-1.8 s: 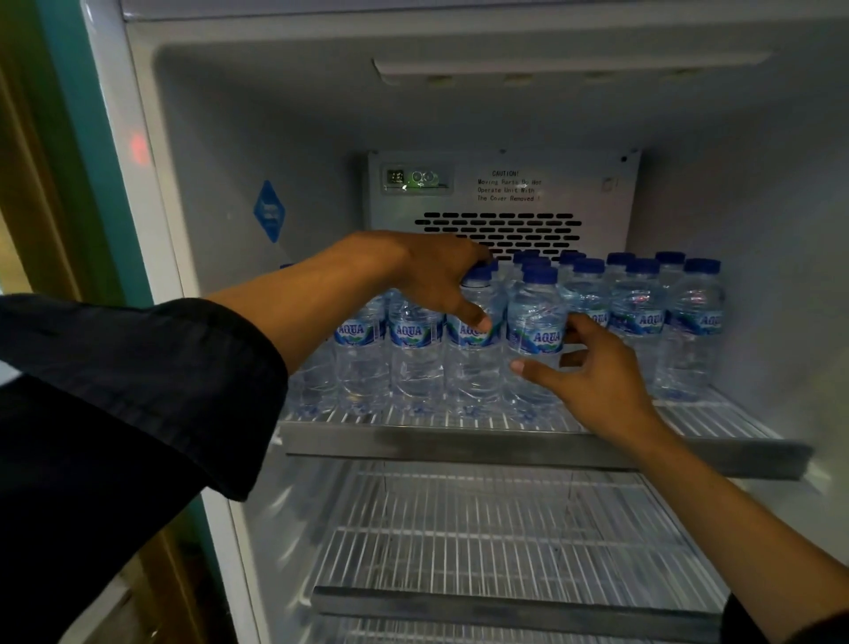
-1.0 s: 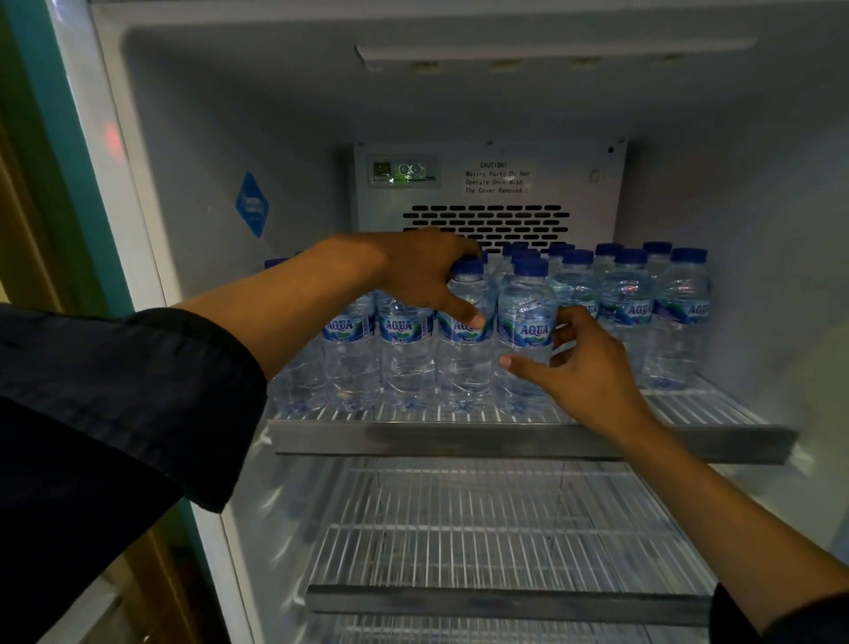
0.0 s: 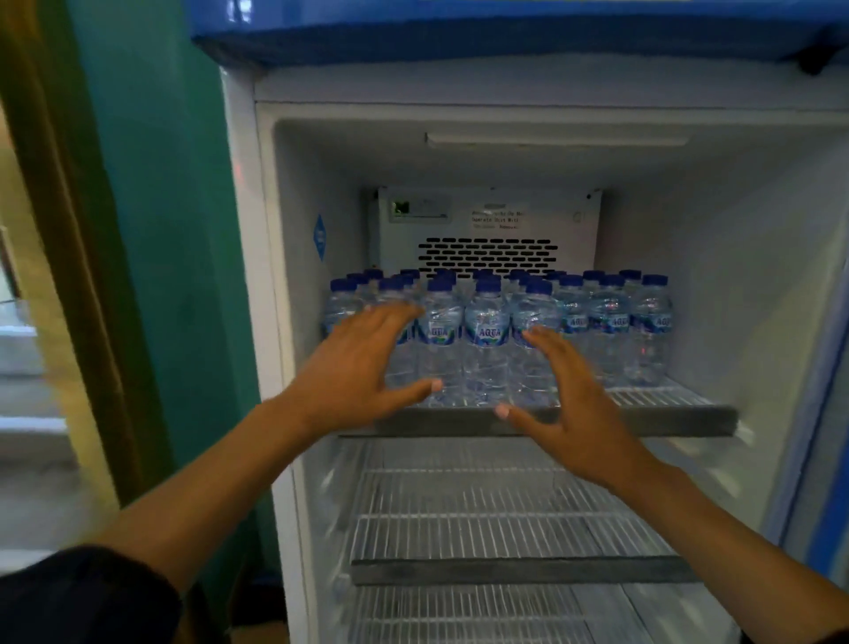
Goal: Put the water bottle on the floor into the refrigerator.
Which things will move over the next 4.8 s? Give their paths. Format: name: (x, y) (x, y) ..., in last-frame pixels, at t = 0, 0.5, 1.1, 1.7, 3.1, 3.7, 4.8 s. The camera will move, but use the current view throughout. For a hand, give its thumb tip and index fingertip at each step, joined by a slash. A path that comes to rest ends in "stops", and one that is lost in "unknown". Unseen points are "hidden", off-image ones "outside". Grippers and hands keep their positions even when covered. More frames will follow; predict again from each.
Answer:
small Aqua water bottle: hidden hidden hidden hidden outside (580, 350) (618, 344)
small Aqua water bottle: hidden hidden outside outside outside (702, 381) (663, 345)
left hand: (440, 384)/(423, 309) outside unknown
right hand: (501, 406)/(523, 329) outside unknown

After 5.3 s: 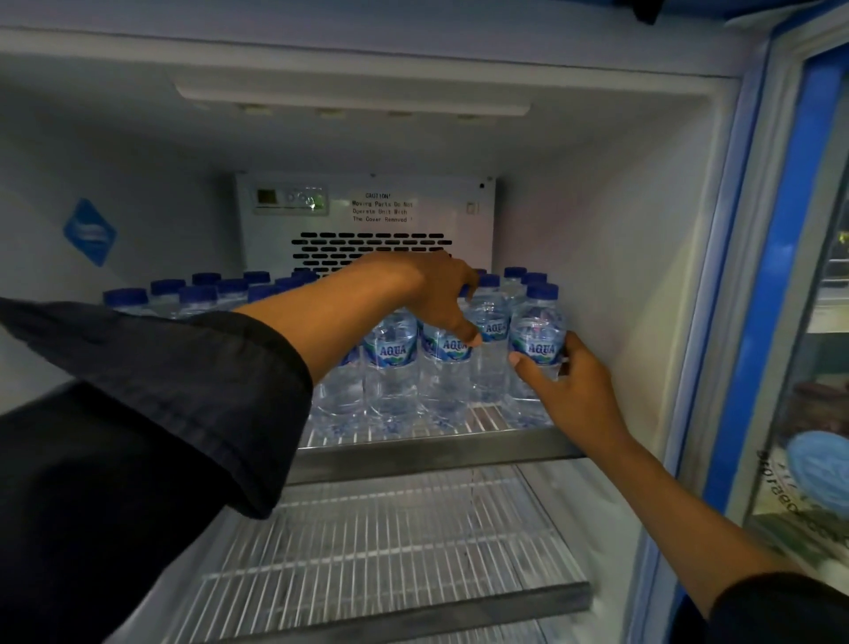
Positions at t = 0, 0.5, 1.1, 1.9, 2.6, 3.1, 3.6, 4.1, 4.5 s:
small Aqua water bottle: (535, 353) (521, 353) (499, 351) stops
left hand: (482, 340)/(468, 298) (456, 341)/(460, 294) (461, 337)/(460, 295) (462, 336)/(471, 279) (445, 338)/(446, 258) (324, 434)/(310, 337) unknown
right hand: (515, 356)/(531, 332) (498, 369)/(518, 331) (477, 370)/(503, 326) (481, 367)/(501, 328) (480, 365)/(507, 316) (366, 451)/(400, 347) outside unknown

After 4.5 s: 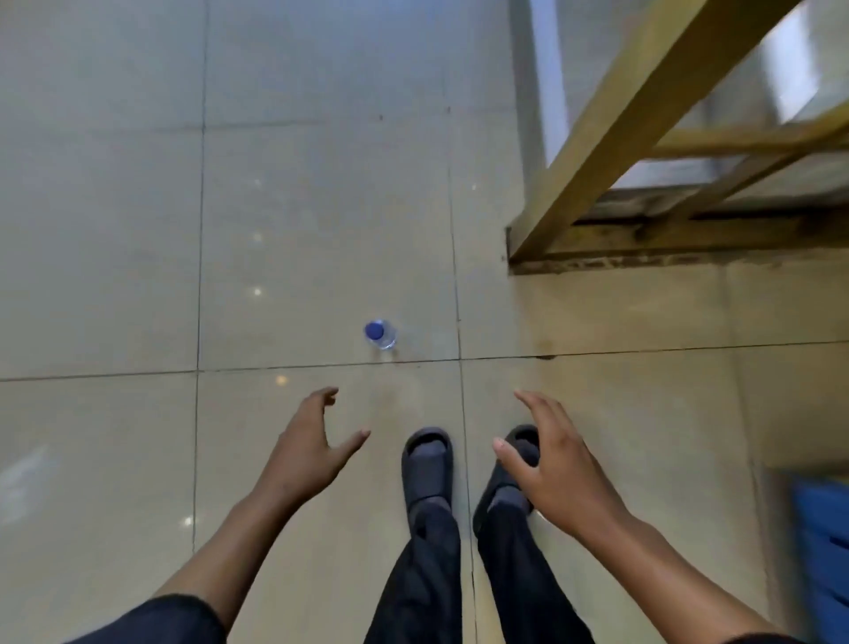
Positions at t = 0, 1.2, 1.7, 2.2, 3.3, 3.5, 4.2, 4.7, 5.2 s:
right hand: (496, 439)/(516, 389) outside unknown

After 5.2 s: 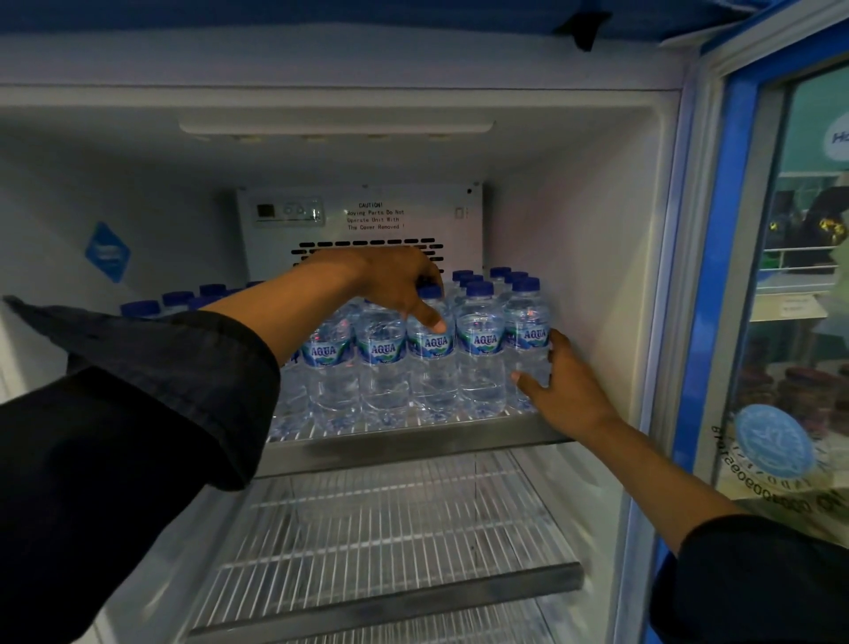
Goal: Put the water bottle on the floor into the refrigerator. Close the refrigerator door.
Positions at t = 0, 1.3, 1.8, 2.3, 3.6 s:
blue-framed glass refrigerator door: (776, 345) (776, 345) (776, 345) outside (430, 588)
left hand: (446, 325)/(441, 294) outside/(267, 599) unknown
right hand: (510, 371)/(530, 330) outside/(585, 622) unknown

